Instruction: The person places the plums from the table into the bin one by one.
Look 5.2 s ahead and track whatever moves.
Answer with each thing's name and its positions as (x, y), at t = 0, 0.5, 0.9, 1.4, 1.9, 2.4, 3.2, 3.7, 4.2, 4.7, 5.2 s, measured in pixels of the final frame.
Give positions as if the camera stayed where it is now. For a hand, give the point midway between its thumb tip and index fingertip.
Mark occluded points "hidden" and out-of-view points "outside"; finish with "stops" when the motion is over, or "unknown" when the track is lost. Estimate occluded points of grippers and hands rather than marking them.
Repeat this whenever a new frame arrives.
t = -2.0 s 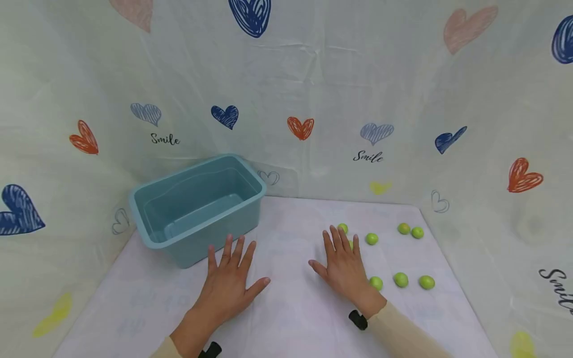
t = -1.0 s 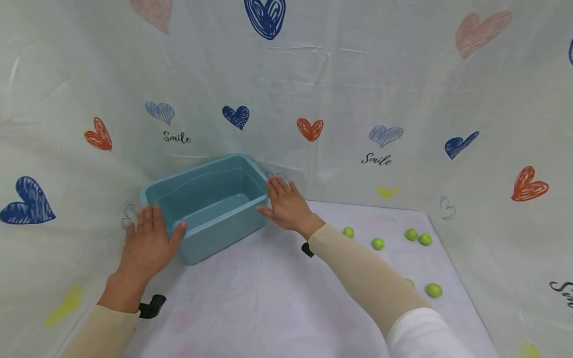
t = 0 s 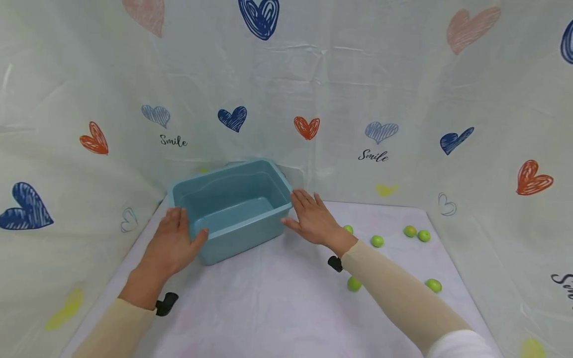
light blue plastic bin: (234, 209) (257, 220) (282, 230) (288, 241) (289, 258) stops
green plum: (433, 285) (433, 285) (433, 285) (433, 285) (433, 285) (433, 285) (433, 285) (433, 285) (433, 285) (435, 278) (436, 274)
left hand: (188, 222) (207, 230) (226, 237) (234, 247) (230, 268) (224, 247) (225, 242) stops
right hand: (284, 208) (309, 214) (330, 204) (339, 215) (345, 233) (345, 235) (343, 234) (399, 236) (441, 270) (437, 282) (440, 279)

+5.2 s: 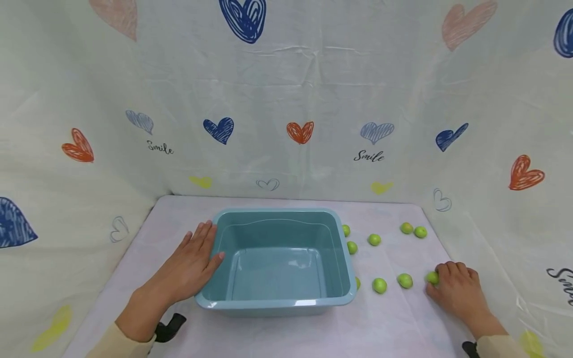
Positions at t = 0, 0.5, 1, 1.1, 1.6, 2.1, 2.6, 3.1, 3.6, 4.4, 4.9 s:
green plum: (432, 277) (413, 237) (370, 215) (361, 214) (322, 220) (299, 234) (295, 241) (293, 242) (293, 240) (286, 251) (286, 251)
right hand: (436, 283) (417, 241) (372, 218) (362, 217) (322, 222) (299, 236) (293, 243) (291, 245) (291, 243) (290, 244) (315, 228)

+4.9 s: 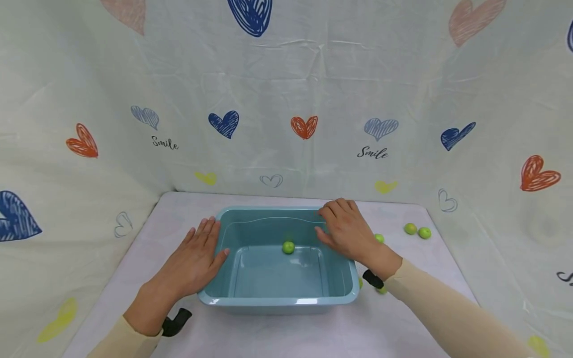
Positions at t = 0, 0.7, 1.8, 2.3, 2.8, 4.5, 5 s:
green plum: (406, 278) (406, 278) (406, 278) (405, 270) (399, 253) (293, 227) (282, 239)
right hand: (318, 223) (379, 238) (410, 284) (408, 274) (402, 256) (300, 236) (288, 248)

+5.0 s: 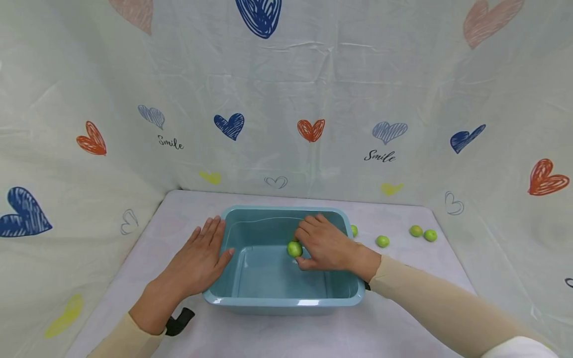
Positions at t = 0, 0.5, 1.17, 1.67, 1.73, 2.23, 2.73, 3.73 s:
green plum: (295, 250) (297, 251) (277, 260) stops
right hand: (294, 253) (294, 254) (292, 248) (292, 247) (292, 247) (292, 248) (305, 237) (386, 275)

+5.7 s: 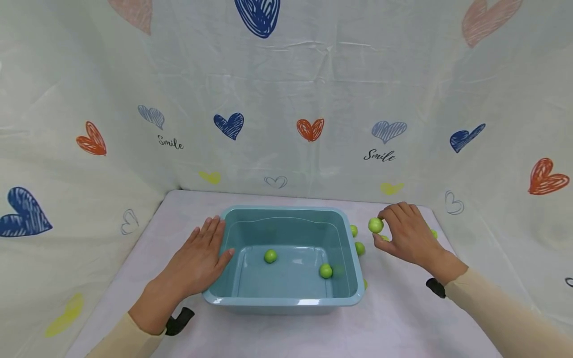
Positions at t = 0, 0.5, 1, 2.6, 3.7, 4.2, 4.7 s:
green plum: (376, 225) (337, 217) (310, 224) (302, 228) (305, 265) stops
right hand: (379, 228) (340, 219) (313, 227) (305, 231) (305, 230) (328, 216) (369, 235)

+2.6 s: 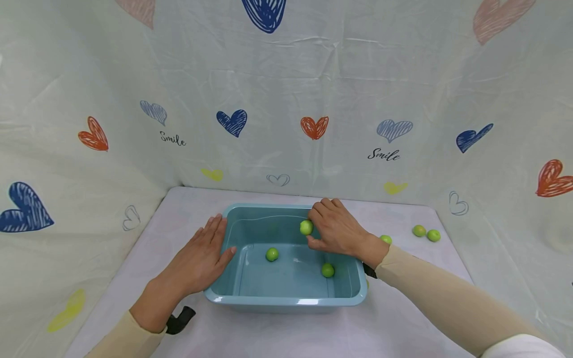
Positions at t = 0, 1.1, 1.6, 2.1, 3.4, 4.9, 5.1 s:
green plum: (306, 228) (309, 266) stops
green plum: (369, 285) (369, 285) (369, 285) (369, 285) hidden (379, 228) (375, 222)
right hand: (308, 230) (308, 229) (332, 216) (372, 235) (363, 285) (380, 230) (376, 224)

